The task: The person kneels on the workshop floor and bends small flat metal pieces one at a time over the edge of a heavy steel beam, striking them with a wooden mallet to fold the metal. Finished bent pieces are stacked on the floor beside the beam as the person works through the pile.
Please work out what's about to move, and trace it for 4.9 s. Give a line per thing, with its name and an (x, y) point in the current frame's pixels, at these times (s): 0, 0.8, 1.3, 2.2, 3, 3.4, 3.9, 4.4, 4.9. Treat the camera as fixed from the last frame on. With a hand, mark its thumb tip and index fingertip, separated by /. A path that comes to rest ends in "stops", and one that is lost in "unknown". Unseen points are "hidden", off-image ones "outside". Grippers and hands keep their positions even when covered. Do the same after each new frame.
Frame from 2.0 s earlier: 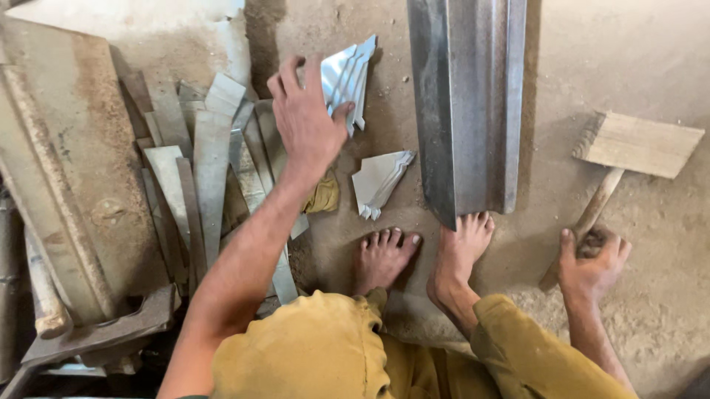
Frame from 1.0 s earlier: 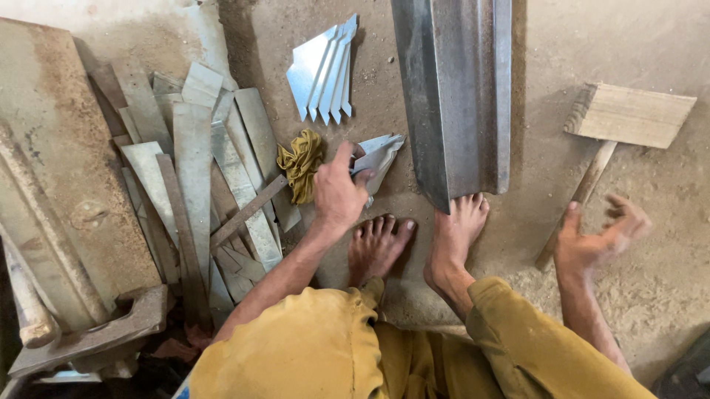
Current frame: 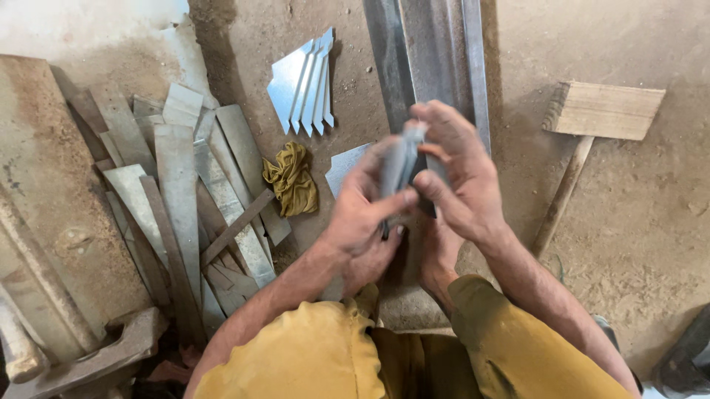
wooden mallet: (593, 126) (593, 126) (593, 126) (619, 136) (563, 121) (505, 94) (578, 89) outside outside
triangular sheet metal piece: (399, 168) (395, 113) (396, 113) (405, 101) stops
left hand: (415, 187)/(401, 128) (399, 130)/(388, 84) (393, 129)/(384, 87) (403, 104)/(397, 56) (410, 103)/(404, 62) (409, 102)/(400, 59) (412, 100)/(409, 56) stops
right hand: (419, 178)/(440, 104) (403, 174)/(406, 124) (407, 165)/(410, 115) (539, 241)/(534, 230) (532, 196)/(528, 211) (498, 181)/(473, 202) (432, 192)/(432, 170) (435, 192)/(436, 170) (434, 186)/(434, 169)

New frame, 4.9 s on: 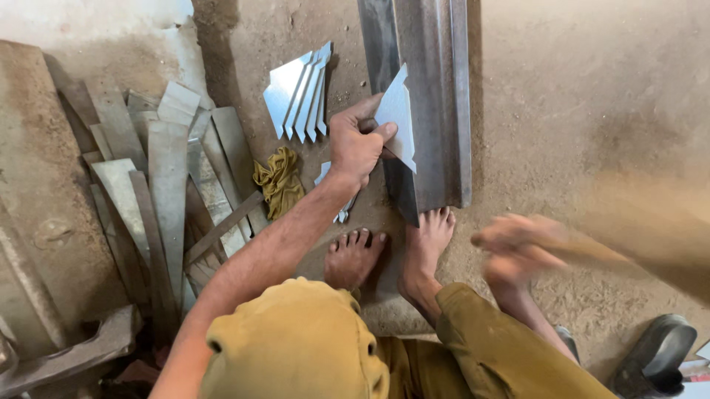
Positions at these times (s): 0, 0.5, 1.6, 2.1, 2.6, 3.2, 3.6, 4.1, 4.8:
wooden mallet: (655, 244) (564, 118) (651, 257) (665, 144) (671, 254) (664, 165) (662, 216) (659, 170) (573, 138)
triangular sheet metal piece: (397, 116) (397, 115) (399, 115) (402, 113) (402, 112) (402, 113) (400, 111) (401, 112) (310, 70)
left hand: (403, 114)/(400, 76) (405, 108)/(401, 75) (426, 109)/(417, 93) (431, 109)/(421, 91) (434, 112)/(401, 71) (437, 118)/(405, 72) (438, 117)/(404, 71) (439, 119)/(405, 68) (337, 88)/(302, 38)
right hand: (416, 198)/(417, 183) (500, 177)/(481, 201) (420, 203)/(424, 186) (414, 199)/(422, 188) (409, 209)/(421, 187) (421, 206)/(429, 189) (414, 202)/(425, 187) (413, 203)/(422, 188) (523, 208)/(543, 212)

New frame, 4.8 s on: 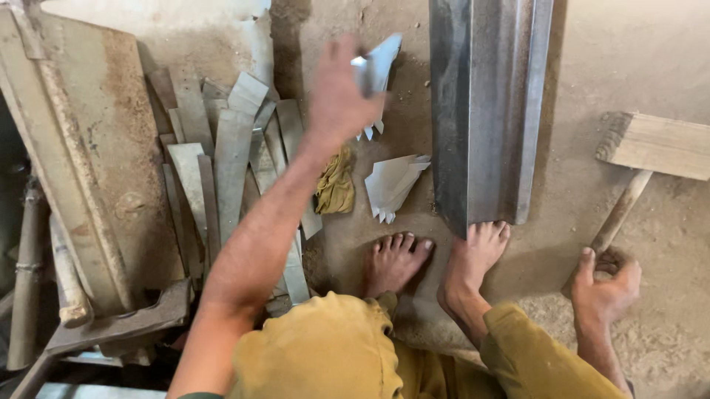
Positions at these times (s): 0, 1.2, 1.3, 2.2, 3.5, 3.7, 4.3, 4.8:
wooden mallet: (655, 157) (655, 157) (655, 157) (655, 157) (580, 163) outside (562, 130) (603, 123)
triangular sheet metal piece: (377, 69) (344, 86) stops
triangular sheet metal piece: hidden (424, 198) (449, 193) (439, 139) (455, 122) stops
left hand: (400, 88)/(373, 36) (428, 187)/(443, 155) (445, 220)/(468, 165) (453, 148)/(442, 94) (461, 126)/(463, 78) (459, 125)/(462, 78) (465, 121)/(466, 74) (465, 122)/(469, 77)
right hand: (585, 228)/(607, 235) (483, 218)/(512, 181) (454, 213)/(484, 154) (448, 196)/(454, 143) (467, 215)/(475, 208) (466, 216)/(470, 205) (544, 233)/(525, 239) (525, 221)/(537, 202)

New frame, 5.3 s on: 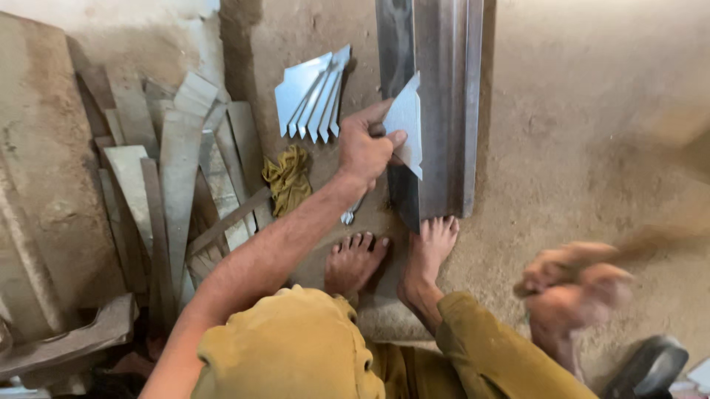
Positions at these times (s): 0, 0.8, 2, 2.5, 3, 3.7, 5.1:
wooden mallet: (677, 199) (652, 311) (518, 142) (641, 266) (643, 166) (561, 123) (527, 140)
left hand: (411, 126)/(410, 83) (418, 121)/(419, 81) (437, 120)/(427, 108) (440, 121)/(432, 105) (440, 122)/(430, 106) (449, 125)/(415, 65) (439, 131)/(409, 76)
right hand: (417, 204)/(426, 180) (412, 215)/(420, 200) (416, 210)/(422, 200) (412, 209)/(412, 196) (414, 210)/(414, 196) (415, 207)/(416, 201) (468, 207)/(451, 228)

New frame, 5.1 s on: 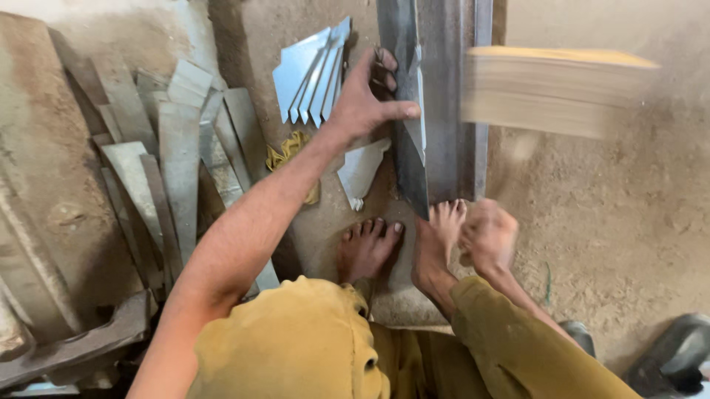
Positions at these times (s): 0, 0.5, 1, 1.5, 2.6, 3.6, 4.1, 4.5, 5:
wooden mallet: (546, 109) (612, 142) stops
triangular sheet metal piece: (414, 98) (371, 57) (279, 74) stops
triangular sheet metal piece: hidden hidden hidden hidden (362, 161) (391, 188) (401, 192) (403, 183) (403, 111)
left hand: (448, 106)/(413, 45) (397, 78)/(359, 22) (425, 178)/(382, 81) (436, 211)/(403, 117) (356, 159)/(344, 135) (387, 224)/(401, 163) (399, 229)/(418, 159) (412, 208)/(416, 142) (408, 126)/(403, 72)
right hand: (481, 185)/(464, 208) (519, 218)/(520, 213) (458, 194)/(434, 200) (433, 197)/(439, 209) (549, 205)/(541, 201) (422, 215)/(446, 162) (400, 202)/(416, 143) (418, 190)/(443, 126) (412, 172)/(418, 121)

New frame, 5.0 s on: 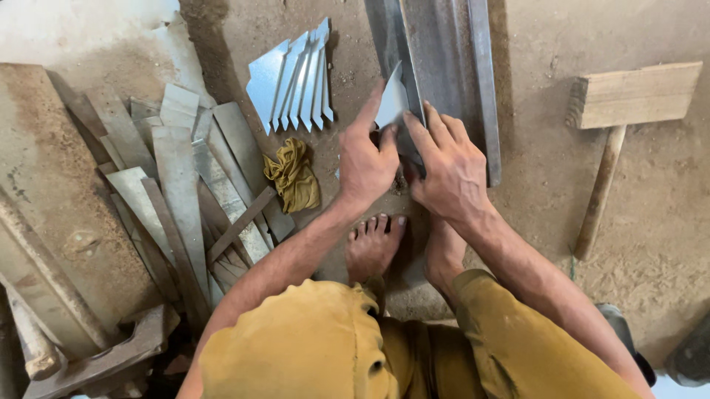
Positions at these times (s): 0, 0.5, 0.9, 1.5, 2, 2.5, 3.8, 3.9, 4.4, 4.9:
wooden mallet: (628, 111) (628, 111) (628, 111) (621, 115) outside (536, 77) (497, 107) outside outside (680, 265)
triangular sheet metal piece: (393, 105) (391, 103) (380, 88) (407, 90) (412, 90) (411, 87) stops
left hand: (398, 120)/(386, 65) (396, 114)/(387, 67) (378, 88)/(368, 39) (409, 99)/(404, 54) (408, 102)/(405, 61) (409, 96)/(400, 56) (406, 98)/(403, 62) (407, 97)/(401, 62) (405, 99)/(403, 70) (431, 82)/(423, 61)
right hand: (411, 166)/(409, 113) (403, 164)/(405, 113) (564, 188)/(624, 156) (544, 228)/(538, 227) (429, 190)/(429, 163) (516, 178)/(498, 183) (443, 177)/(449, 153) (438, 177)/(443, 155) (443, 176)/(447, 161) (431, 183)/(438, 169)

